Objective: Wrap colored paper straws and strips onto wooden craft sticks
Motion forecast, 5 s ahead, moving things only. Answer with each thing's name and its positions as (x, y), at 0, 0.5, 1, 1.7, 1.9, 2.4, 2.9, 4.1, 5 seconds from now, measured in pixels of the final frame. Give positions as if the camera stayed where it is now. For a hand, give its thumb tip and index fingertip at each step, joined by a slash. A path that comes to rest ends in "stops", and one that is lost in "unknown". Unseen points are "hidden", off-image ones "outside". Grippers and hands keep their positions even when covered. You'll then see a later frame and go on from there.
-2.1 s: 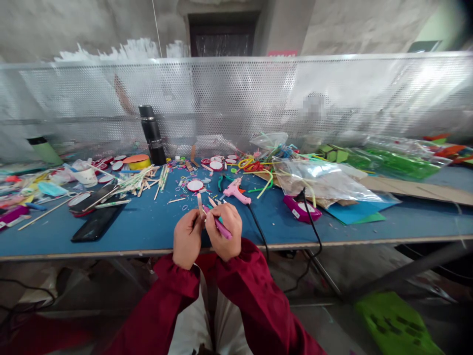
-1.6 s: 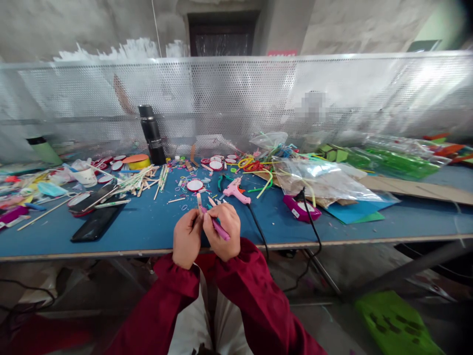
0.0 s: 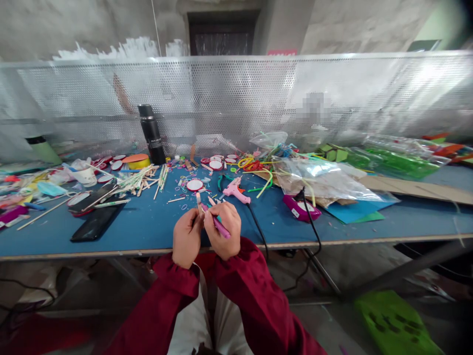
pink-purple marker pen: (217, 223) (217, 223) (216, 223) (217, 223) (217, 224) (219, 224) (217, 224) (219, 216) (222, 212)
right hand: (209, 213)/(209, 219) (208, 212)/(209, 219) (208, 212)/(208, 219) (208, 213)/(207, 219) (208, 214)/(208, 220) (210, 213)/(210, 221) (208, 213)/(208, 220) (212, 208)/(213, 216) (214, 205)/(217, 212)

